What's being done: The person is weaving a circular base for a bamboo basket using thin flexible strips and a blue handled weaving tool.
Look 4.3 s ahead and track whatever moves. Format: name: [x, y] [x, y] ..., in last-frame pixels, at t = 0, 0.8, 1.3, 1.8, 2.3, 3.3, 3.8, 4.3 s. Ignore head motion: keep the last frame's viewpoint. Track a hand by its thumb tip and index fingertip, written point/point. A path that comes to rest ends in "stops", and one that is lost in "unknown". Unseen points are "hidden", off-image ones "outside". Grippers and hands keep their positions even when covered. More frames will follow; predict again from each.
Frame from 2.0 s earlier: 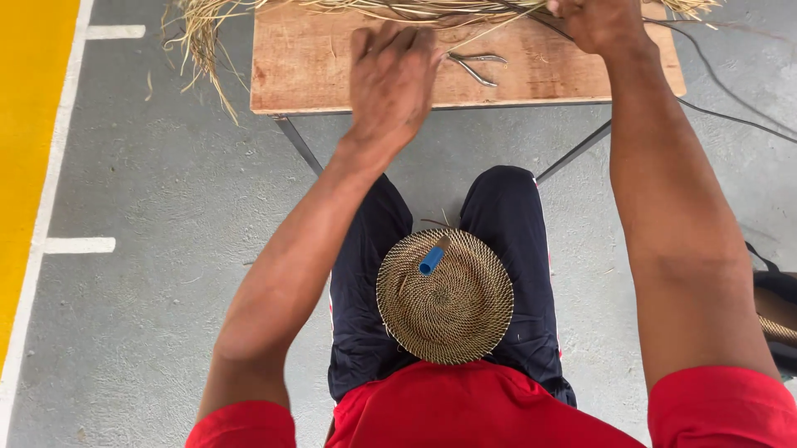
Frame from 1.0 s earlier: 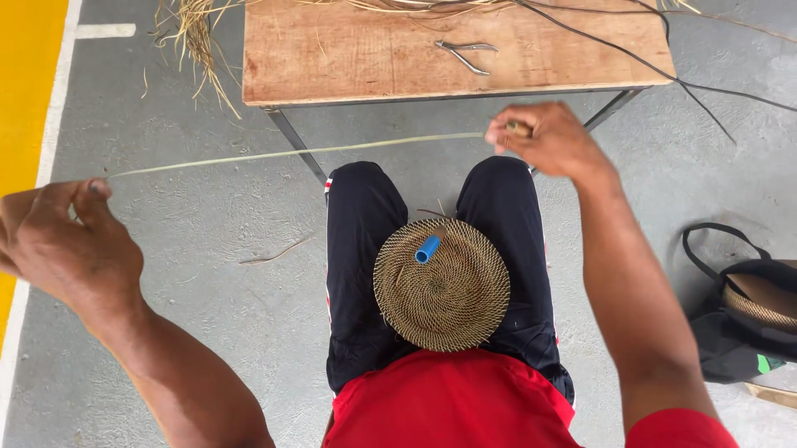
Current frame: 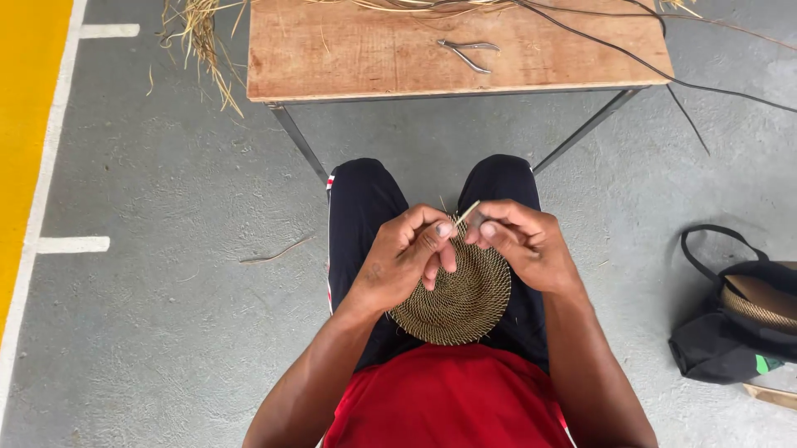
knife with wrapped wooden handle: [481, 223] [473, 232] [475, 233] [477, 232] [513, 212] [486, 219] [476, 230] [489, 219]
long thin bamboo strip: [462, 218] [457, 237] [462, 244] [464, 242] [460, 228] [462, 228] [462, 240] [460, 229]
left hand: [444, 222]/[454, 230] [444, 233]/[454, 252] [455, 239]/[462, 254] [451, 242]/[460, 254] [440, 241]/[447, 252] [445, 246]/[450, 262] stops
right hand: [483, 230]/[473, 214] [474, 235]/[476, 217] [475, 240]/[476, 220] [478, 237]/[479, 219] [508, 217]/[511, 203] [487, 226]/[486, 205] [476, 233]/[479, 218] [487, 226]/[490, 203]

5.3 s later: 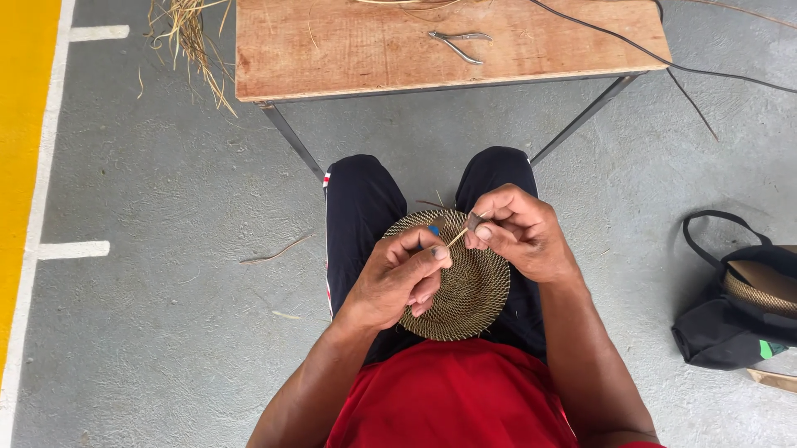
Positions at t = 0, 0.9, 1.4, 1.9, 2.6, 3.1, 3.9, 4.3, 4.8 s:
knife with wrapped wooden handle: [478, 224] [488, 230] [458, 215] [455, 214] [454, 220] [459, 229] [455, 228] [459, 226] [468, 21]
long thin bamboo strip: [457, 238] [447, 233] [432, 221] [341, 257] [339, 257] [337, 256] [434, 228] [384, 314] [411, 199]
left hand: [438, 248]/[443, 265] [421, 245]/[427, 261] [424, 233]/[419, 229] [429, 231]/[421, 224] [435, 225]/[426, 219] [431, 223]/[422, 218] [422, 231]/[432, 244] [397, 226]/[409, 237] [398, 207]/[410, 209]
right hand: [478, 229]/[477, 215] [496, 238]/[489, 221] [460, 217]/[453, 202] [459, 215]/[450, 198] [456, 220]/[447, 208] [460, 221]/[448, 207] [459, 231]/[453, 212] [469, 231]/[456, 214] [484, 16]/[478, 13]

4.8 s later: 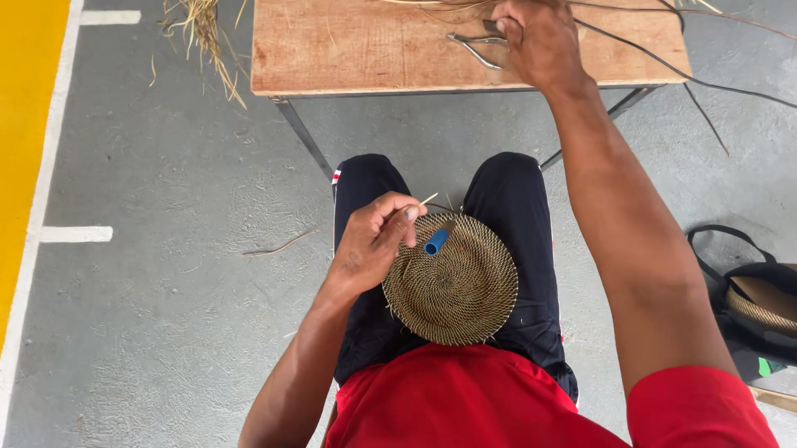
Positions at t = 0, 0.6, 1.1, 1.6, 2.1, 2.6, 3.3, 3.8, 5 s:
blue handled weaving awl: [440, 238] [440, 238] [440, 238] [440, 238] [440, 238] [439, 303] [461, 297] stops
knife with wrapped wooden handle: [501, 26] [543, 33] [543, 33] [543, 33] [543, 33] [543, 33] [543, 33] [543, 33] hidden
long thin bamboo strip: [423, 202] [425, 192] [432, 199] [531, 109] [499, 157] [401, 209] [503, 126] [511, 155] [496, 151]
left hand: [411, 209]/[422, 212] [410, 193]/[415, 195] [430, 197]/[423, 197] [442, 198]/[441, 186] [446, 217]/[444, 214] [437, 214]/[426, 212] [449, 234]/[439, 224] [448, 237]/[436, 229] [448, 239]/[435, 232]
right hand: [505, 20]/[499, 17] [525, 62]/[516, 46] [443, 206]/[441, 198] [531, 180]/[528, 183] [483, 240]/[482, 243] [436, 268]/[438, 267] [474, 214]/[467, 217] [473, 210]/[465, 217] [463, 220]/[458, 223]

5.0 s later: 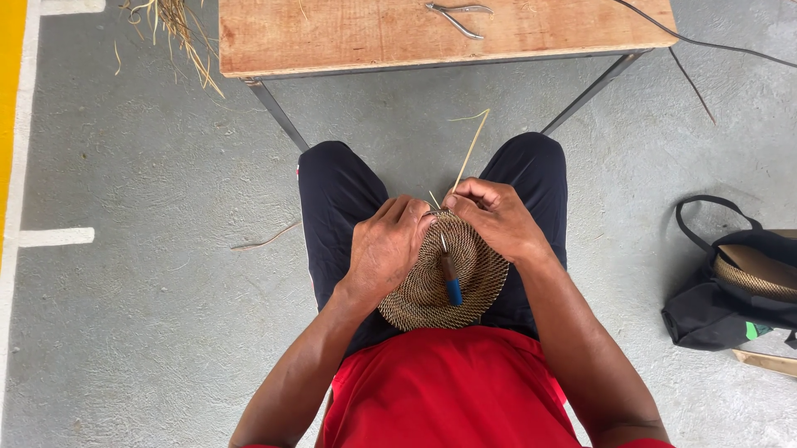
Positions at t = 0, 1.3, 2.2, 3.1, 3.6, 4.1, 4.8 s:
long thin bamboo strip: [481, 127] [463, 167] [443, 213] [514, 191] [531, 212] [509, 194] [504, 154]
left hand: [434, 220]/[421, 214] [436, 218]/[424, 214] [427, 214]/[433, 200] [428, 222]/[435, 209] [430, 220]/[428, 211] [426, 220]/[432, 206] [430, 219]/[428, 215]
right hand: [449, 200]/[445, 204] [454, 216]/[458, 212] [468, 258]/[469, 257] [458, 192]/[453, 189] [453, 192]/[448, 188] [444, 192]/[441, 189] [445, 197]/[446, 196]

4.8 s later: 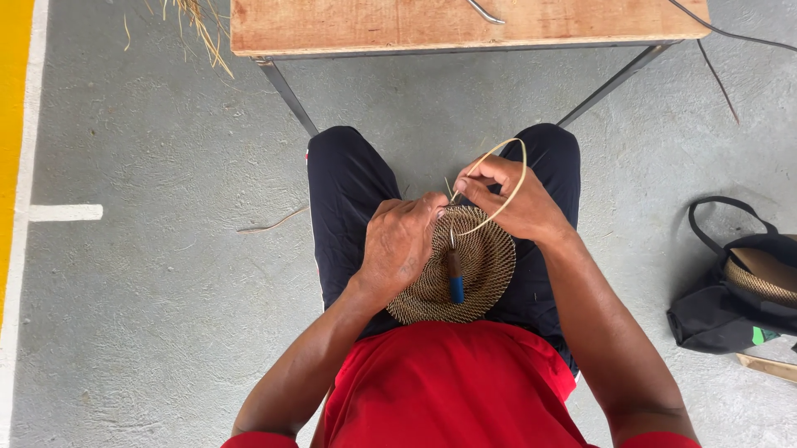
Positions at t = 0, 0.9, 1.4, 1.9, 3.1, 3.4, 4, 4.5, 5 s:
long thin bamboo strip: [522, 146] [529, 156] [526, 180] [521, 148] [503, 176] [510, 179] [536, 135] [499, 87] [468, 80]
left hand: [441, 210]/[439, 205] [437, 212]/[443, 205] [435, 212]/[443, 203] [438, 208]/[440, 204] [439, 203]/[440, 201] [442, 203]/[442, 200] [441, 201]/[441, 195] [446, 208]/[459, 188] [443, 203]/[458, 185]
right hand: [458, 188]/[458, 186] [459, 193]/[459, 189] [458, 195]/[457, 188] [454, 195]/[453, 193] [483, 264]/[474, 262] [482, 278]/[476, 275] [459, 228]/[464, 212] [463, 179]/[462, 174] [456, 209]/[455, 205]

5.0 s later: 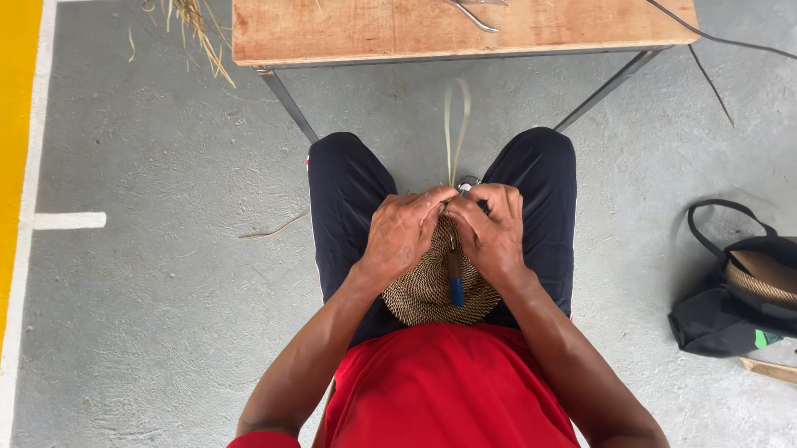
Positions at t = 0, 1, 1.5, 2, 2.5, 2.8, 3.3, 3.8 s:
long thin bamboo strip: [460, 85] [585, 298] [572, 241] [560, 187] [549, 136] [557, 143] [540, 153] [512, 111]
left hand: [438, 205]/[452, 187] [433, 200]/[444, 171] [430, 201]/[437, 185] [429, 202]/[435, 188] [426, 210]/[429, 183] [427, 209]/[430, 186] [428, 210]/[433, 191] [429, 197]/[428, 187]
right hand: [451, 211]/[450, 207] [795, 404]/[772, 396] unknown

